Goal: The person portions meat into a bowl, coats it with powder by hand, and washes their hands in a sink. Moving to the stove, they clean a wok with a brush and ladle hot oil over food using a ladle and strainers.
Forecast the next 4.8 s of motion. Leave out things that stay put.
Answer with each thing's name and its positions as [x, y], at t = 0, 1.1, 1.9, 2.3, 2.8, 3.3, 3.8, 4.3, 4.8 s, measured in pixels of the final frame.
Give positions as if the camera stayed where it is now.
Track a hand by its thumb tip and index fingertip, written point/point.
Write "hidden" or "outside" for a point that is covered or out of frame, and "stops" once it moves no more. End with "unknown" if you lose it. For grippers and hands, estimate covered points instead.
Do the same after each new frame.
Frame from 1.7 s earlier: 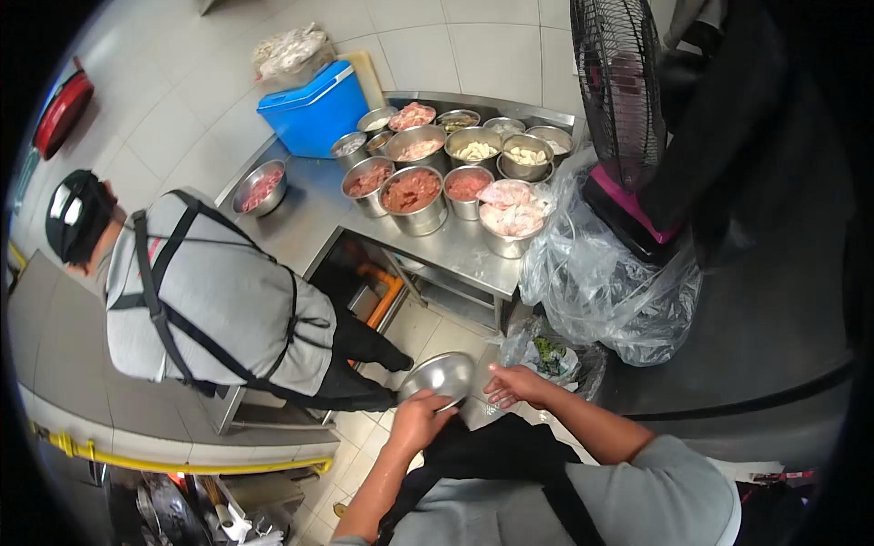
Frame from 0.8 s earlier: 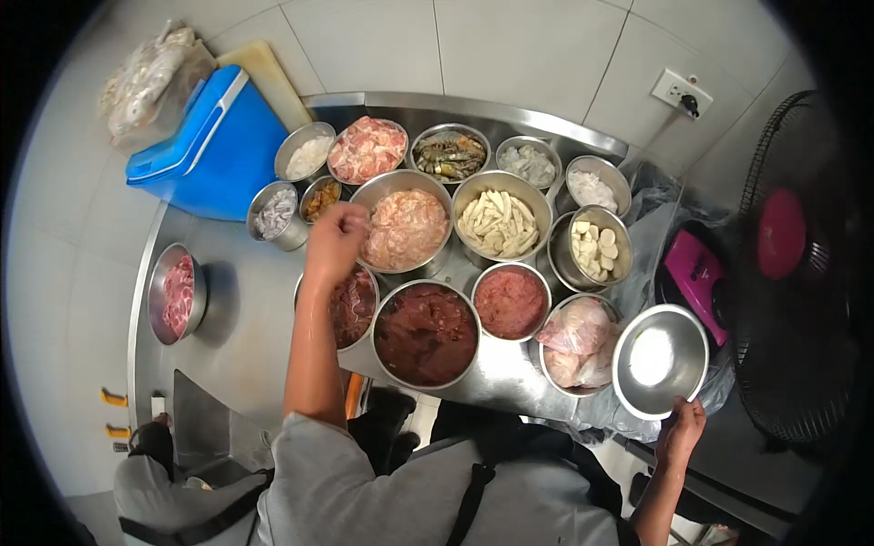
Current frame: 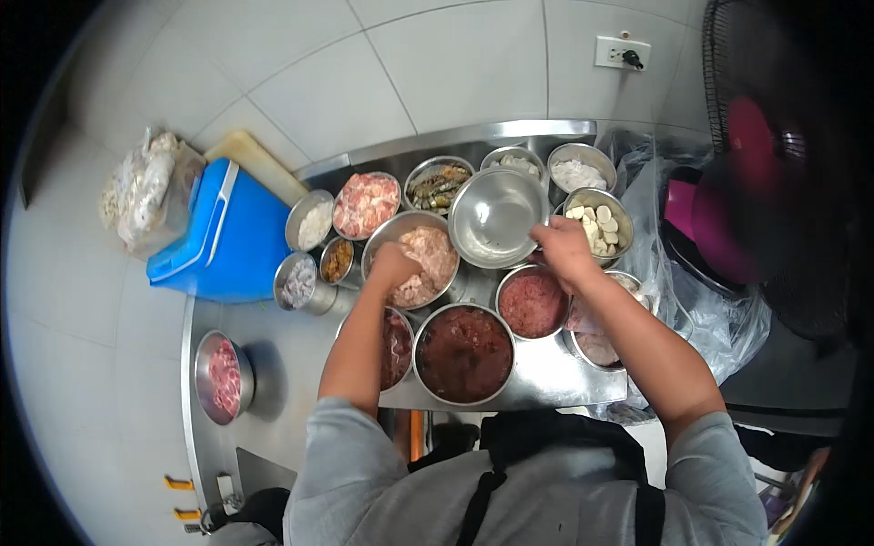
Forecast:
small steel mixing bowl: [497, 217] [442, 238] [449, 226] [447, 236] [451, 238] [464, 239] [519, 268] [542, 294] [387, 469]
portion of pale pink meat pieces: [407, 269] [439, 260] [434, 233] [435, 243] [441, 227] [452, 232] [509, 262] [536, 295] [394, 452]
left hand: [416, 271]/[407, 259] [430, 254]/[440, 239] [417, 236]/[404, 206] [437, 231]/[439, 220] [422, 225]/[421, 213] [419, 232]/[411, 241] [471, 249]/[474, 266] [491, 286]/[494, 301] [351, 473]/[362, 472]
right hand: [532, 228]/[526, 230] [473, 247]/[472, 252] [480, 238]/[474, 237] [473, 247]/[471, 250] [476, 249]/[472, 254] [505, 249]/[500, 248] [550, 307]/[550, 279] [560, 367]/[542, 344] [438, 502]/[405, 483]

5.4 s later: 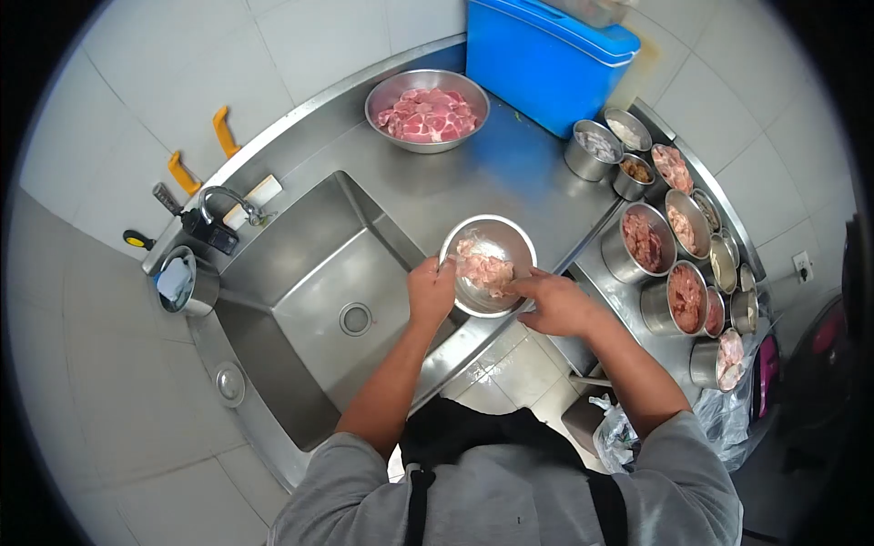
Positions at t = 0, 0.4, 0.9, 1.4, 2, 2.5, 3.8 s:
small steel mixing bowl: [488, 265] [474, 244] [470, 240] [470, 240] [470, 240] [470, 240] [353, 310]
portion of pale pink meat pieces: [485, 269] [468, 250] [463, 246] [463, 246] [463, 246] [457, 244] [408, 204]
left hand: [451, 259]/[450, 272] [452, 242]/[451, 256] [258, 214]/[264, 206] [237, 269]/[248, 260] [296, 290]/[299, 284] [409, 253]/[405, 259] [353, 333]/[363, 329]
right hand: [527, 322]/[506, 293] [489, 260]/[485, 239] [330, 260]/[324, 249] [236, 272]/[238, 267] [360, 327]/[345, 319] [463, 259]/[450, 244] [404, 206]/[395, 180]

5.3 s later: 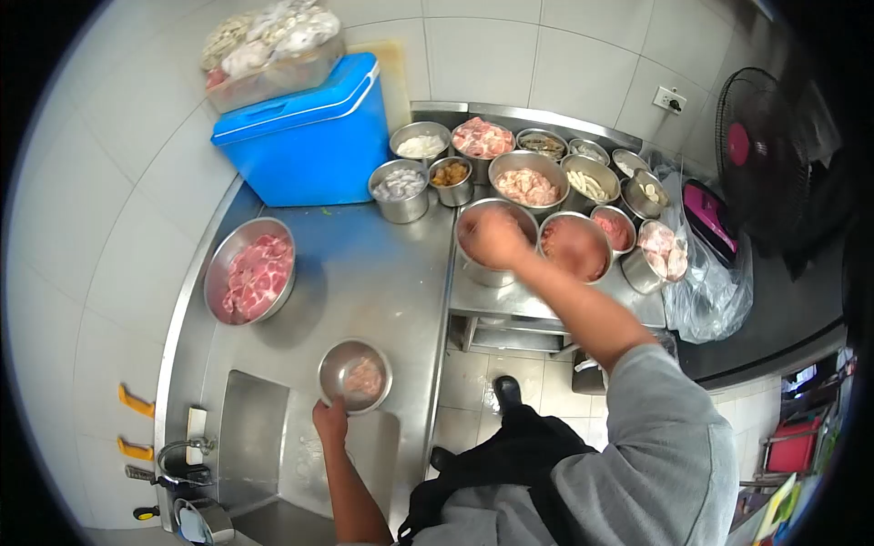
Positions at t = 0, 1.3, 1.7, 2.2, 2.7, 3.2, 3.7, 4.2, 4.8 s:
small steel mixing bowl: [355, 375] [533, 160] [643, 234] [726, 491] hidden hidden hidden hidden hidden
portion of pale pink meat pieces: [362, 378] [533, 162] [636, 239] [727, 494] hidden hidden hidden hidden hidden
left hand: [333, 393]/[335, 407] [513, 165]/[514, 167] [622, 227]/[623, 226] [727, 473]/[725, 474] [755, 542]/[754, 540] unknown
right hand: [471, 233]/[468, 230] [535, 152]/[527, 144] [641, 236]/[640, 231] [747, 492]/[751, 485] unknown

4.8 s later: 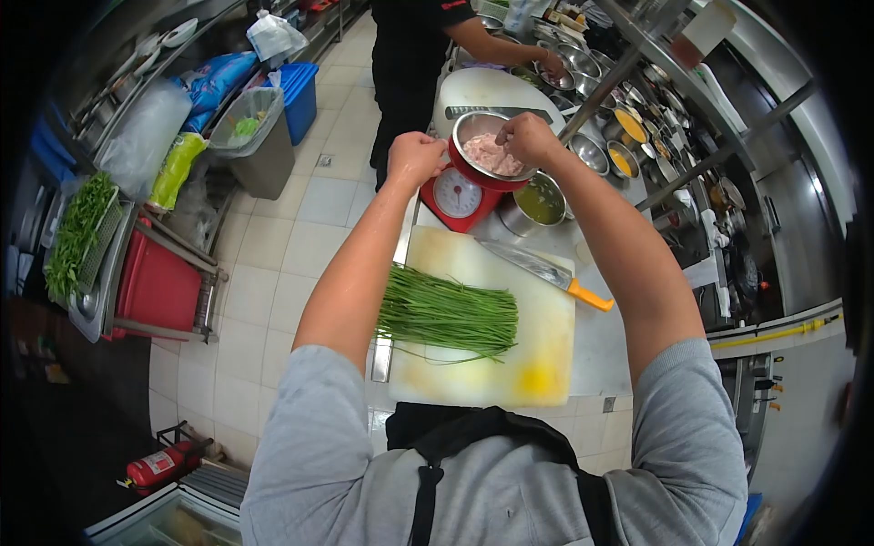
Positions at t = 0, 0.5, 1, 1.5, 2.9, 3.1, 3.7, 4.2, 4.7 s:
small handful of pale meat: hidden hidden hidden hidden [495, 132] [502, 127] [515, 121] [565, 118] [719, 369]
left hand: [445, 145]/[440, 153] [373, 204]/[372, 211] [352, 232]/[354, 236] [313, 317]/[314, 318] [325, 419]/[325, 421] [326, 416]/[326, 419] [327, 405]/[327, 408] [323, 403]/[325, 407] [438, 293]/[428, 303]
right hand: [514, 142]/[501, 141] [510, 144]/[499, 143] [487, 164]/[488, 157] [505, 138]/[504, 133] [494, 139]/[495, 129] [502, 122]/[505, 118] [518, 111]/[520, 115] [577, 107]/[569, 105] [729, 366]/[728, 360]

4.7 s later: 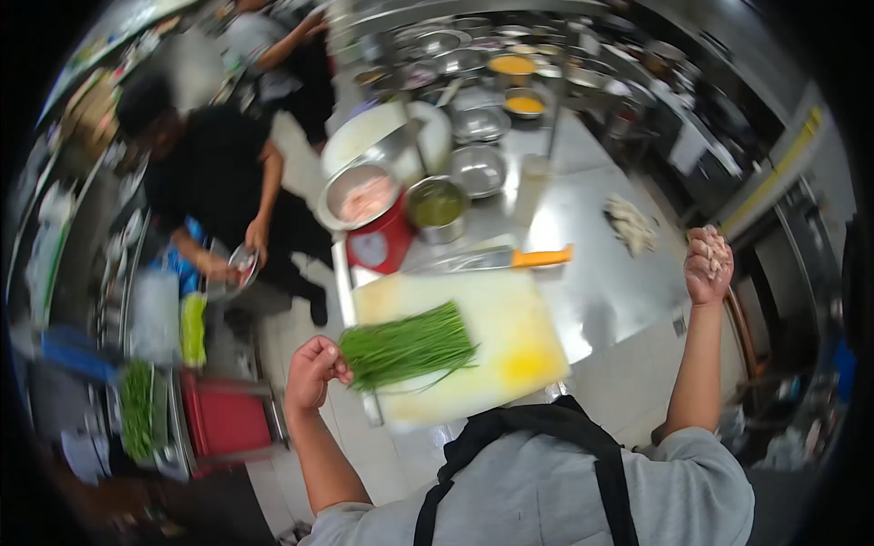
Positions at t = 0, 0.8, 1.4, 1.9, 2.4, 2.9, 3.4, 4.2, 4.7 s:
small handful of pale meat: [712, 251] [786, 384] hidden hidden hidden hidden hidden hidden hidden
left hand: [332, 348]/[333, 358] [727, 321]/[724, 324] [771, 246]/[770, 247] [745, 273]/[745, 277] [749, 280]/[749, 285] [752, 227]/[751, 230] [732, 246]/[731, 250] [765, 322]/[764, 328] [753, 346]/[752, 352]
right hand: [722, 240]/[717, 233] [792, 385]/[791, 384] unknown

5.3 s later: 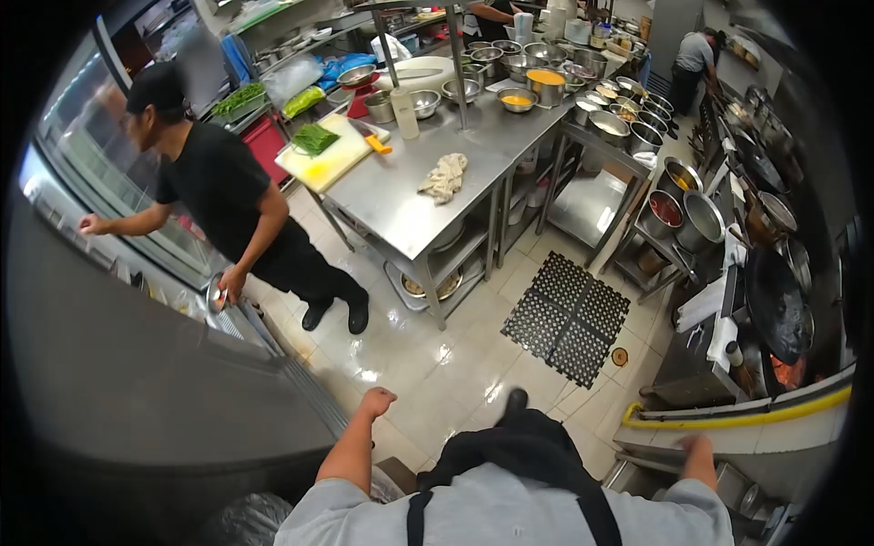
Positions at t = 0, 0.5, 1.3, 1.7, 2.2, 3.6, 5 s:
small steel mixing bowl: [358, 76] [358, 76] [359, 78] [325, 110] [411, 351] [495, 237] [546, 205]
portion of pale pink meat pieces: hidden [365, 63] [359, 73] [346, 96] [419, 325] [479, 220] [529, 189]
left hand: [395, 397]/[391, 401] [348, 246]/[346, 251] [350, 78]/[351, 84] [316, 128]/[316, 127] [398, 388]/[398, 391] [483, 246]/[486, 246] [527, 208]/[531, 207]
right hand: [682, 413]/[686, 407] [580, 307]/[588, 306] [563, 398]/[571, 404] [564, 300]/[572, 298] unknown

